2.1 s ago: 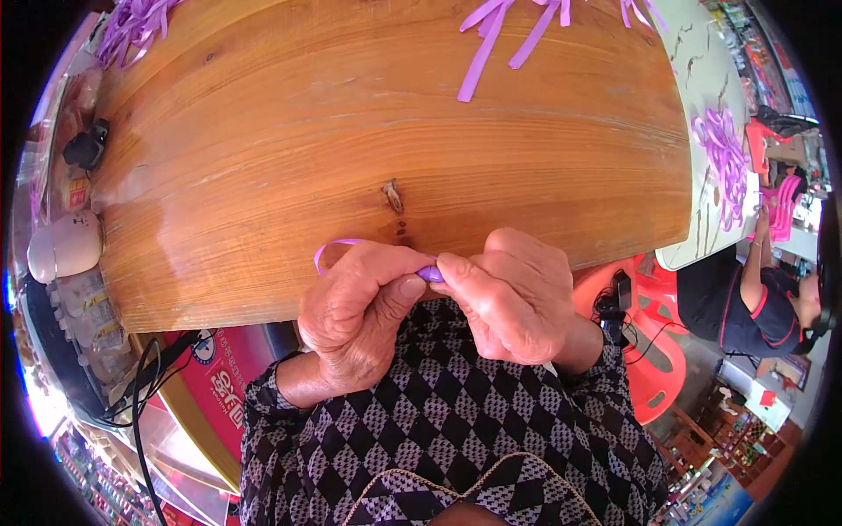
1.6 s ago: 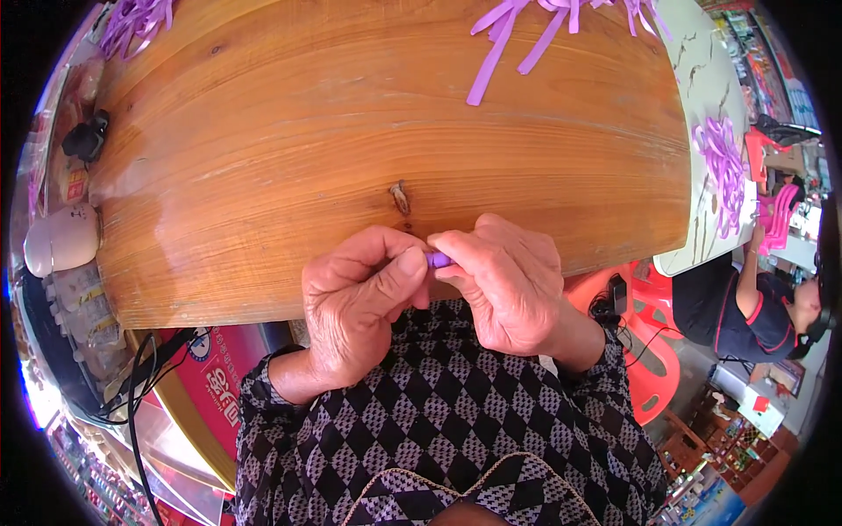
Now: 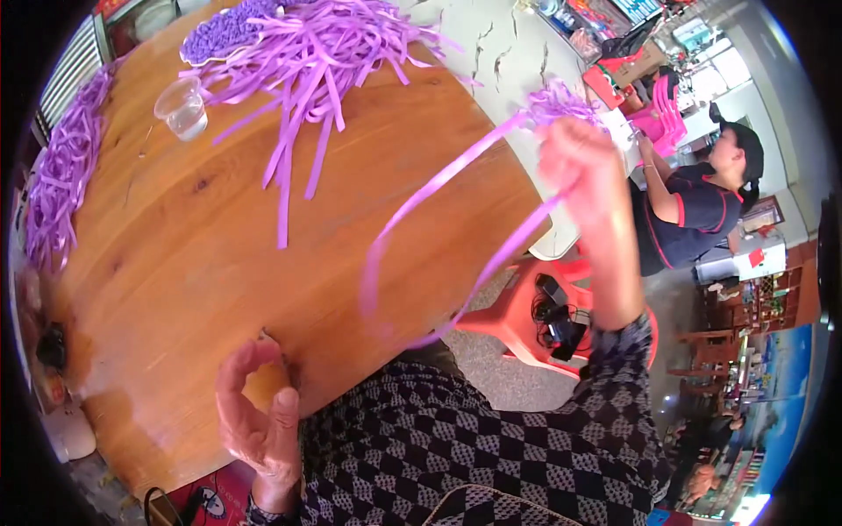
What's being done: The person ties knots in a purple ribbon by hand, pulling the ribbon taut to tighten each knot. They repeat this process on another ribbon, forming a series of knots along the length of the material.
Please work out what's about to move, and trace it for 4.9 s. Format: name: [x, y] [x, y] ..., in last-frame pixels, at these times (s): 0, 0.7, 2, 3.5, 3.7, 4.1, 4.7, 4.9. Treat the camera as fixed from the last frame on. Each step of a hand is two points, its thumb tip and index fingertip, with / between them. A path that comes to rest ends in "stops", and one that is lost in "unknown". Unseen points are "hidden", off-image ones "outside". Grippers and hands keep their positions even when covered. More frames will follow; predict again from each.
purple ribbon: [395, 339] [499, 102] [499, 102] hidden hidden hidden hidden hidden
purple ribbon with beads: hidden hidden [290, 249] [274, 265] [275, 263] [281, 269] [286, 284] [291, 283]
left hand: [290, 389]/[246, 347] [305, 357]/[299, 338] [307, 359]/[297, 321] [292, 378]/[275, 365] [295, 378]/[281, 368] [286, 374]/[295, 372] [296, 383]/[309, 394] [293, 383]/[310, 390]
right hand: [551, 125]/[538, 128] [368, 100]/[377, 98] [347, 351]/[327, 352] [300, 372]/[294, 353] [299, 371]/[290, 348] [305, 376]/[301, 357] [304, 369]/[307, 361] [307, 362]/[310, 354]

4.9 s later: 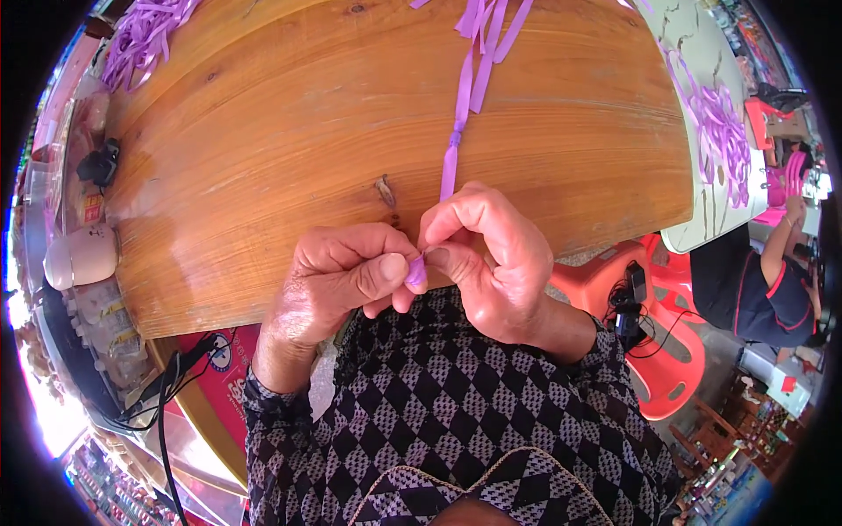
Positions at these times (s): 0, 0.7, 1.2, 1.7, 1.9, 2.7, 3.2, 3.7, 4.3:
purple ribbon with beads: [455, 138] [468, 134] [472, 135] [472, 136] [470, 138] [456, 141] [337, 115] [343, 122] [345, 121]
left hand: [411, 256]/[417, 271] [398, 226]/[415, 232] [395, 226]/[414, 237] [405, 234]/[422, 229] [404, 242]/[426, 220] [379, 264]/[367, 239] [433, 292]/[422, 209] [426, 271]/[430, 245] [435, 266]/[443, 229]
right hand: [428, 237]/[439, 229] [443, 248]/[447, 228] [450, 253]/[455, 234] [440, 249]/[444, 233] [441, 249]/[447, 234] [451, 250]/[464, 243] [444, 260]/[451, 256] [460, 248]/[472, 244] [459, 246]/[468, 229]

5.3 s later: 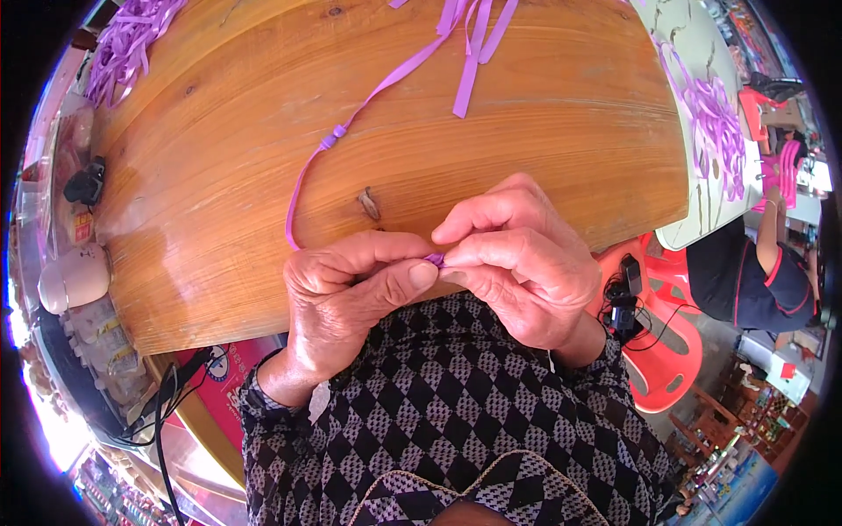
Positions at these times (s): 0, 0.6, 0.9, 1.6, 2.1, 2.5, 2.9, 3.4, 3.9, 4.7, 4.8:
left hand: [425, 268]/[428, 251] [432, 277]/[436, 260] [428, 271]/[431, 255] [419, 287]/[411, 262] [422, 276]/[429, 265] [418, 262]/[415, 255] [424, 261]/[422, 255] [427, 265]/[424, 254] [428, 270]/[425, 264] [418, 291]/[406, 285] [403, 283]/[401, 278]
right hand: [449, 268]/[457, 252] [451, 285]/[465, 257] [441, 290]/[453, 250] [442, 291]/[453, 261] [436, 285]/[437, 264] [429, 289]/[436, 245] [433, 281]/[440, 245] [434, 283]/[439, 250] [441, 284]/[445, 254] [471, 311]/[477, 272] [467, 312]/[472, 260]

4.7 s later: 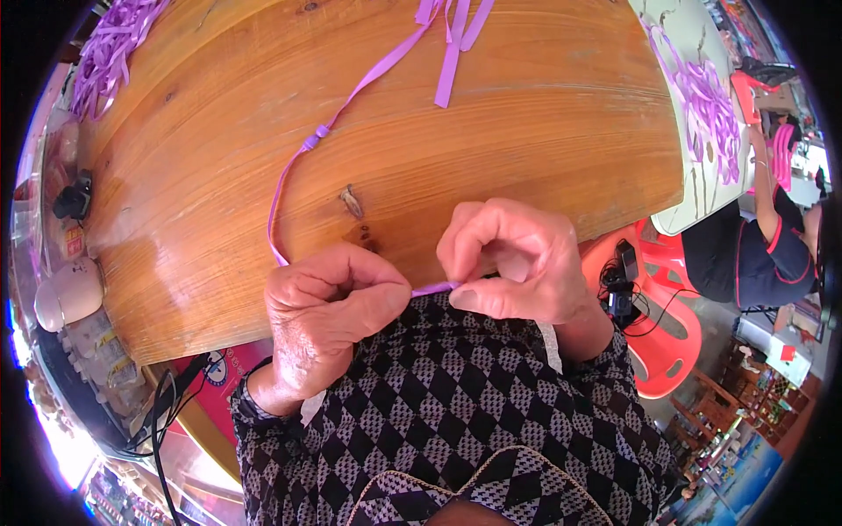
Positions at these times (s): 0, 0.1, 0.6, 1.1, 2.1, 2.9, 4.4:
purple ribbon with beads: [313, 141] [312, 140] [311, 142] [310, 142] [312, 141] [262, 199] [225, 296]
left hand: [403, 291]/[391, 284] [388, 283]/[386, 277] [389, 279]/[386, 277] [391, 279]/[388, 277] [396, 302]/[390, 299] [108, 259]/[110, 259] [364, 218]/[377, 216]
right hand: [459, 308]/[464, 268] [456, 310]/[458, 255] [438, 293]/[434, 264] [462, 265]/[459, 260] [446, 262]/[435, 267] [396, 138]/[390, 140] [404, 270]/[396, 254]

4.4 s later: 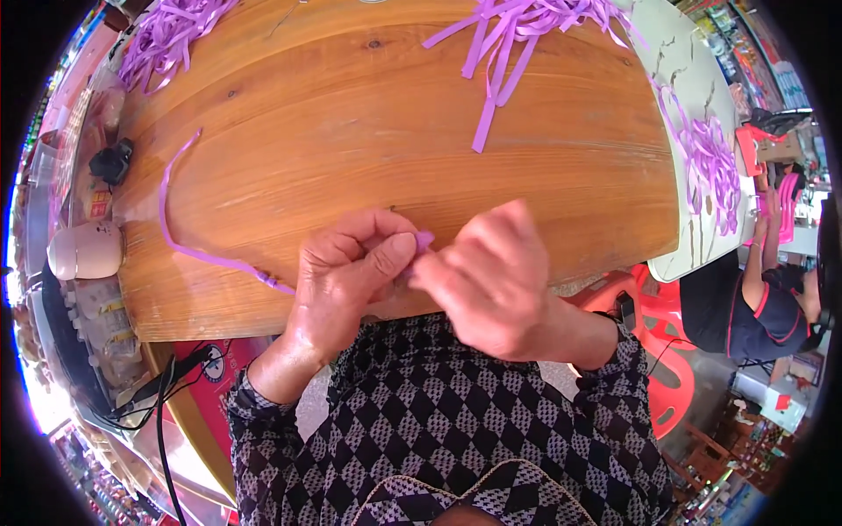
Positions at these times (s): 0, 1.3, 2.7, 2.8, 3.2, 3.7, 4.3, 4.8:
purple ribbon with beads: [270, 280] [277, 285] [280, 304] [272, 299] [352, 263] [285, 315] [288, 324] [282, 332]
left hand: [407, 233]/[416, 235] [391, 272]/[387, 254] [406, 291]/[407, 242] [397, 288]/[397, 238] [371, 270]/[373, 218] [419, 282]/[421, 256] [421, 269]/[418, 256] [426, 267]/[425, 260]
right hand: [432, 283]/[431, 266] [411, 284]/[413, 240] [445, 274]/[451, 272] [452, 272]/[456, 270] [462, 274]/[463, 271] [458, 263]/[460, 260] stops

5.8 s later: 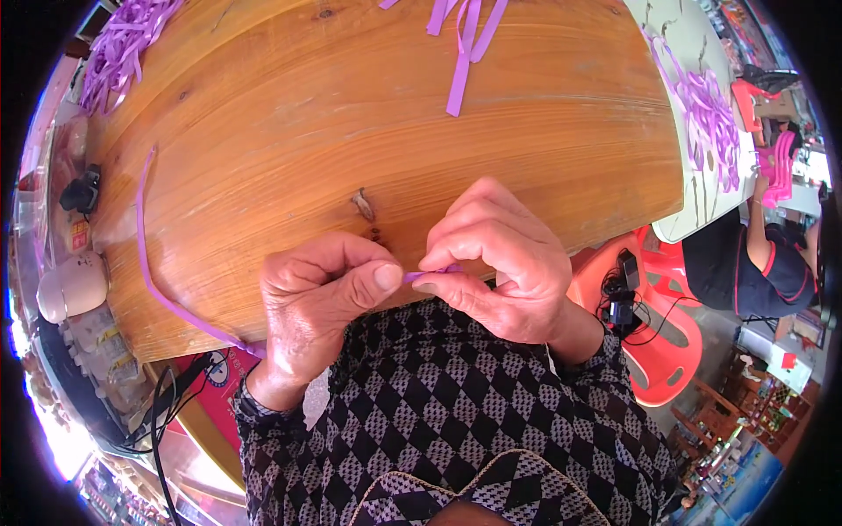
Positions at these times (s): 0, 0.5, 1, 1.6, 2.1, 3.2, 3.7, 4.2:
purple ribbon with beads: [253, 348] [255, 358] [250, 355] [250, 353] [195, 340] hidden [440, 301] [445, 355]
left hand: [391, 265]/[391, 265] [415, 280]/[403, 250] [406, 270]/[405, 261] [411, 277]/[409, 276] [409, 293]/[410, 287] [425, 301]/[422, 299] [419, 310]/[413, 304] [417, 355]/[415, 346]
right hand: [424, 281]/[439, 257] [421, 284]/[428, 264] [428, 276]/[434, 251] [426, 281]/[431, 260] [426, 298]/[434, 275] [436, 306]/[449, 284] [443, 318]/[451, 291] [476, 345]/[490, 329]

